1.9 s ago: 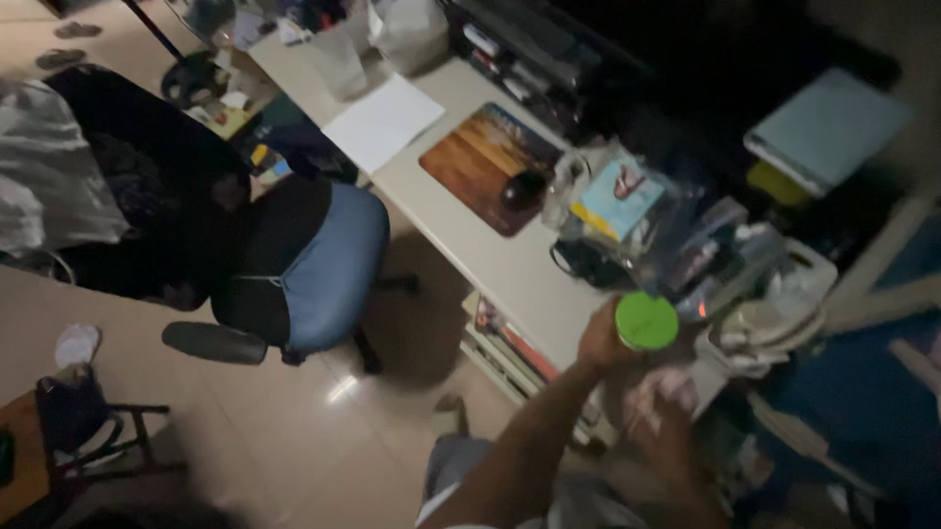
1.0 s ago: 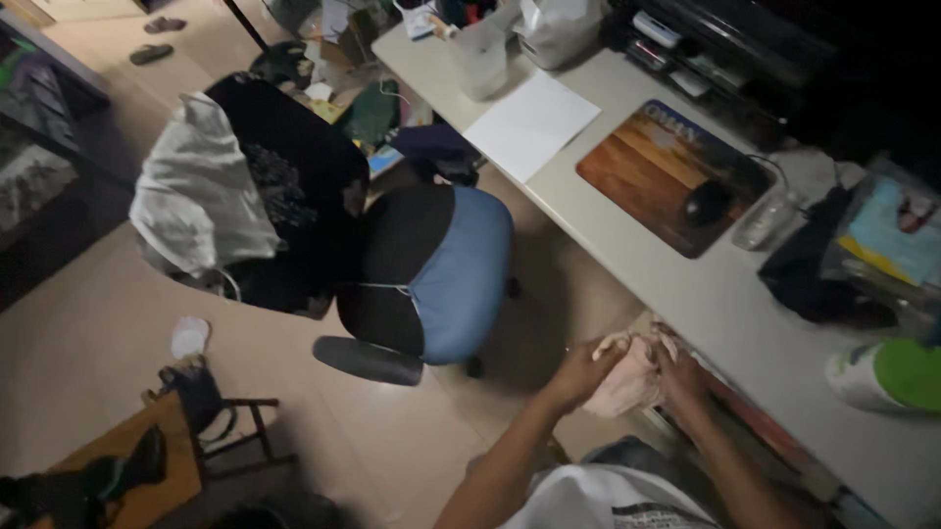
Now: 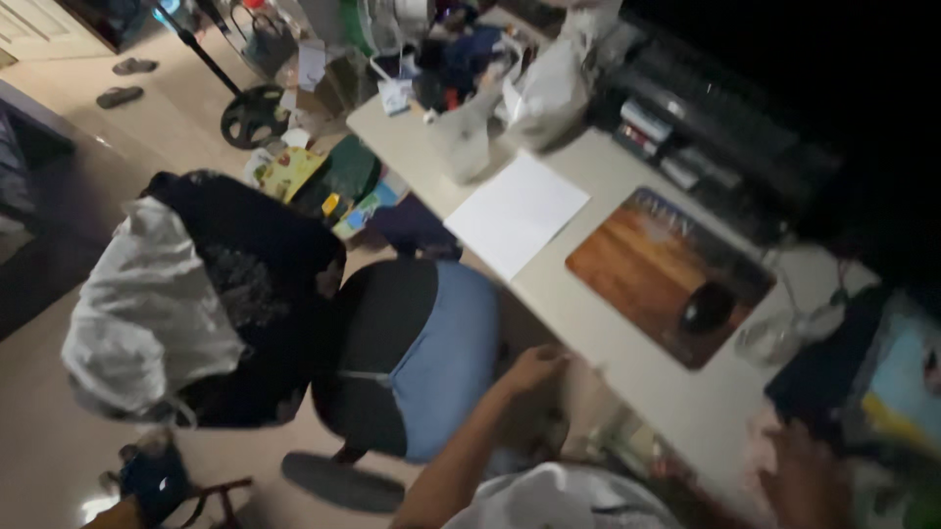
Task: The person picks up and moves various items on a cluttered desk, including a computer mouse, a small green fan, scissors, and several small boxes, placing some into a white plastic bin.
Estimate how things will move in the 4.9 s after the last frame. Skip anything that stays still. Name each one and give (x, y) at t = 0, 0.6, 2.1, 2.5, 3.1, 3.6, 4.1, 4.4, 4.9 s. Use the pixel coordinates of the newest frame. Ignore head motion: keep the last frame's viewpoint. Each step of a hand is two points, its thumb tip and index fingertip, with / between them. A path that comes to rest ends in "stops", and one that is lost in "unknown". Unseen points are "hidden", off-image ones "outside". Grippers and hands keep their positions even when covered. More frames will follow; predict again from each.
pink cloth: (765, 453) hidden hidden hidden hidden hidden hidden (767, 427) (767, 427)
clear plastic tub: (460, 141) (460, 141) (425, 153) (402, 127) stops
white plastic basket: (456, 71) (456, 71) (456, 71) (456, 71) (468, 76) (469, 20) (566, 165) (615, 241) (635, 269)
left hand: (567, 358)/(563, 357) (499, 220)/(451, 199) (406, 157)/(402, 154) (381, 123)/(388, 122) (432, 42)/(439, 60) outside/(444, 21) (518, 112)/(527, 144) (579, 185)/(586, 212) (595, 216)/(607, 238)
right hand: (755, 476)/(765, 435) (714, 392)/(724, 368) (539, 172)/(538, 162) (479, 142)/(487, 139) (476, 119)/(489, 113) (484, 74)/(499, 68) (579, 238)/(591, 227) (625, 298)/(637, 288) (649, 317)/(658, 305)

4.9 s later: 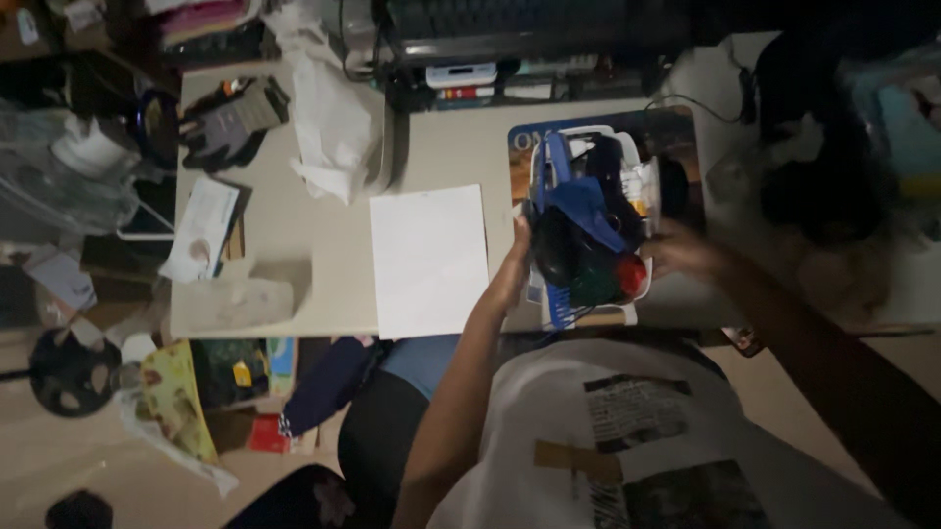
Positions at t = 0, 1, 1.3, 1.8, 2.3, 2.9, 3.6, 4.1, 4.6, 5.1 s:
blue stapler: (553, 159) (547, 158) (587, 150) (618, 123) (679, 120) (623, 100) (520, 106) (530, 109) stops
white correction tape dispenser: hidden hidden (561, 152) (561, 152) (561, 152) (561, 152) (561, 152) (561, 152) (560, 149) (526, 108)
left hand: (519, 220)/(535, 214) (544, 239)/(539, 243) (490, 181)/(490, 186) (538, 127)/(533, 109) (539, 140)/(528, 110) (536, 169)/(520, 125) (511, 219)/(505, 169) (508, 216)/(504, 174) (509, 221)/(503, 184) (494, 169)/(504, 169)
right hand: (638, 250)/(628, 225) (535, 181)/(567, 123) (578, 125)/(590, 110) (639, 104)/(606, 107) (694, 106)/(667, 105) (619, 121)/(632, 82) (541, 119)/(527, 92) (540, 122)/(542, 109) (573, 164)/(576, 137) (540, 124)/(545, 111)

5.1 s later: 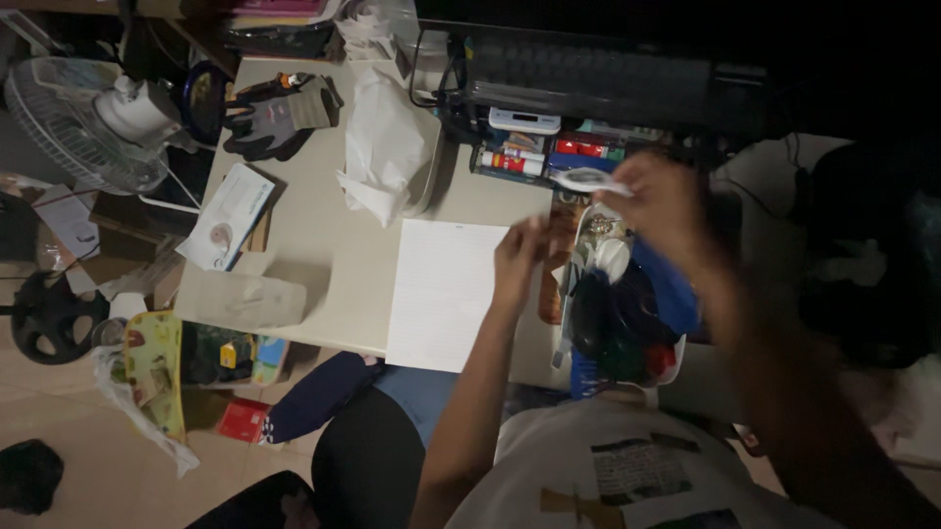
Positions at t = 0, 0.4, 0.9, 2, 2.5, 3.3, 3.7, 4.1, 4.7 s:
white correction tape dispenser: (588, 181) (514, 158) (525, 145) (528, 152) stops
string of white beads: (600, 226) (600, 226) (600, 226) (578, 258) (566, 274) (580, 231) (588, 207) (529, 254) (538, 322)
left hand: (536, 225)/(545, 225) (517, 163)/(501, 158) (513, 154)/(511, 148) (574, 279)/(564, 268) (573, 284)/(562, 271) (532, 268)/(533, 226) (606, 224)/(591, 185) (532, 230)/(537, 208) (568, 324)/(554, 312)
right hand: (599, 199)/(606, 186) (646, 218)/(649, 200) (626, 242)/(628, 228) (597, 248)/(585, 240) (630, 212)/(635, 202) (601, 240)/(606, 235) (613, 208)/(619, 197) (606, 254)/(604, 238) (607, 347)/(587, 300)

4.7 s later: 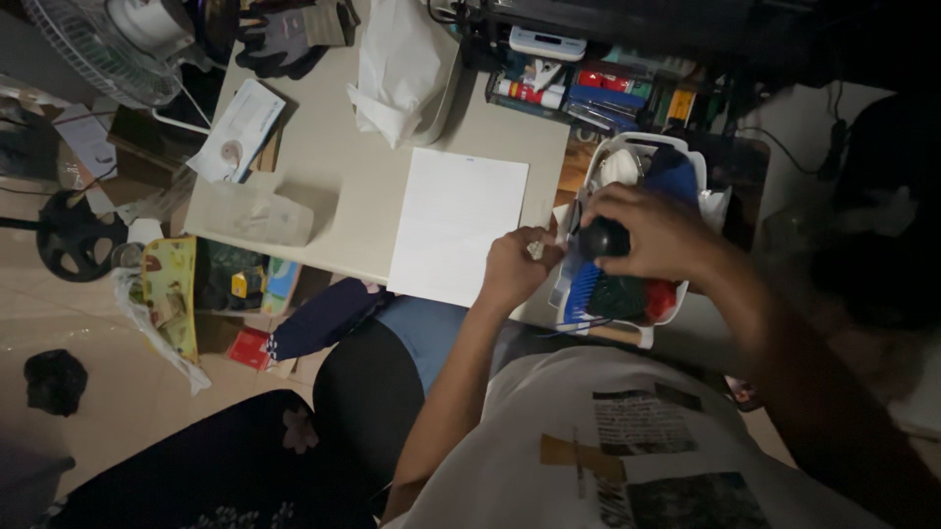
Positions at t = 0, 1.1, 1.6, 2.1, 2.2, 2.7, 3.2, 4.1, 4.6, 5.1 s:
string of white beads: (537, 250) hidden hidden (599, 200) (606, 186) (566, 173) (565, 178) (550, 197) stops
black wireless mouse: (603, 240) (650, 187) (657, 189) (650, 198) (682, 173) outside outside (710, 120) (685, 121) (687, 120)
left hand: (566, 251)/(554, 240) (604, 189)/(613, 174) (623, 199)/(625, 159) (633, 202)/(626, 162) (625, 199)/(614, 146) (581, 184)/(564, 126) (578, 192)/(563, 138) (557, 197)/(548, 157) (555, 195)/(547, 159) (551, 188)/(544, 155)
right hand: (602, 273)/(588, 225) (683, 224)/(704, 154) (671, 243)/(704, 145) (660, 245)/(688, 154) (698, 222)/(728, 135) outside outside (706, 141)/(742, 114) (695, 145)/(709, 110) (723, 163)/(731, 155)

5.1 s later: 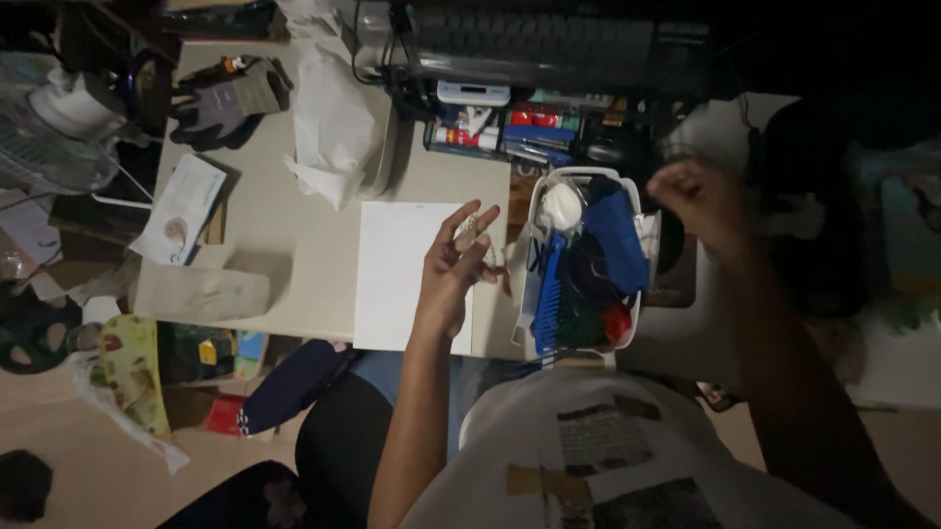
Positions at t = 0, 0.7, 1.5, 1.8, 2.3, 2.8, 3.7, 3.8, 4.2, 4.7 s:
blue fabric pouch: (617, 240) (684, 164) (646, 213) (600, 212) (600, 212) (600, 212) (600, 212) (600, 212) (600, 212) hidden
navy handheld fan: (588, 264) (596, 255) (496, 254) (443, 266) (457, 270) (473, 268) (514, 322) (514, 325) (529, 346) (602, 224)
green handheld fan: (581, 320) (581, 320) (581, 320) (581, 320) (571, 317) (705, 227) (592, 371) (597, 382) (610, 345) (700, 242)
left hand: (487, 240)/(478, 206) (588, 291)/(559, 227) (482, 280)/(487, 243) (413, 292)/(423, 260) (395, 285)/(446, 260) (434, 289)/(469, 276) (505, 289)/(568, 298) (500, 293)/(570, 303) (509, 297)/(578, 305) (591, 316)/(584, 287)
right hand: (650, 189)/(656, 180) (689, 166)/(704, 154) (659, 208)/(666, 187) (599, 287)/(599, 257) (580, 364)/(562, 280) (759, 243)/(726, 194) (577, 434)/(582, 270) (591, 439)/(586, 275) (610, 374)/(591, 251) (614, 301)/(627, 258)

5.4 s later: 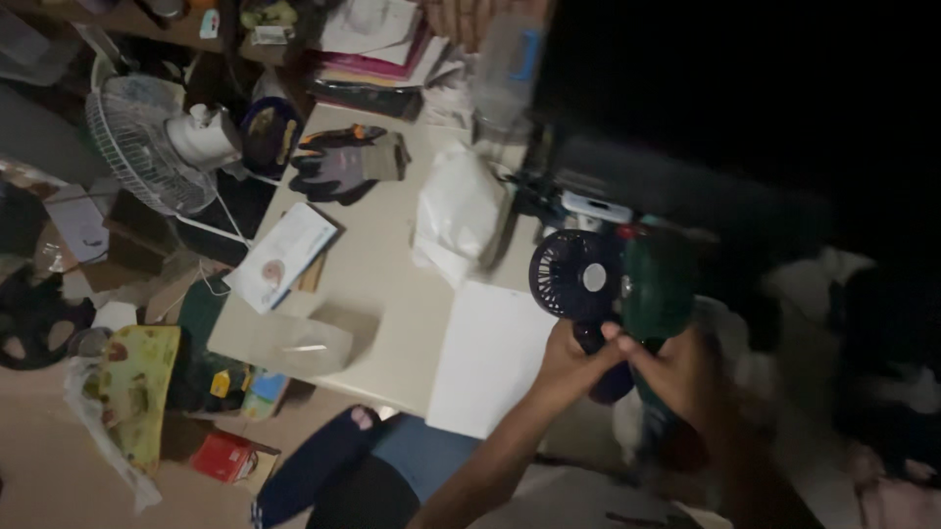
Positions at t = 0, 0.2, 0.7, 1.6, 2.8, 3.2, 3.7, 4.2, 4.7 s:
navy handheld fan: (575, 287) (525, 255) (431, 206) (379, 174) (504, 275) (519, 252) (556, 235) (638, 286) (665, 286)
green handheld fan: (657, 294) (602, 257) (483, 203) (416, 160) (524, 292) (562, 280) (614, 273) (672, 313) (702, 314)
left hand: (631, 342)/(622, 307) (569, 319)/(564, 277) (470, 260)/(474, 225) (425, 217)/(422, 190) (495, 332)/(511, 305) (521, 326)/(538, 284) (588, 344)/(581, 285) (676, 388)/(628, 331) (699, 383)/(660, 337)
right hand: (612, 336)/(631, 305) (562, 307)/(572, 289) (472, 246)/(505, 191) (492, 90)/(505, 65) (525, 298)/(549, 277) (678, 304)/(701, 285) (790, 299)/(813, 258) (787, 253)/(801, 229) (780, 303)/(806, 266)

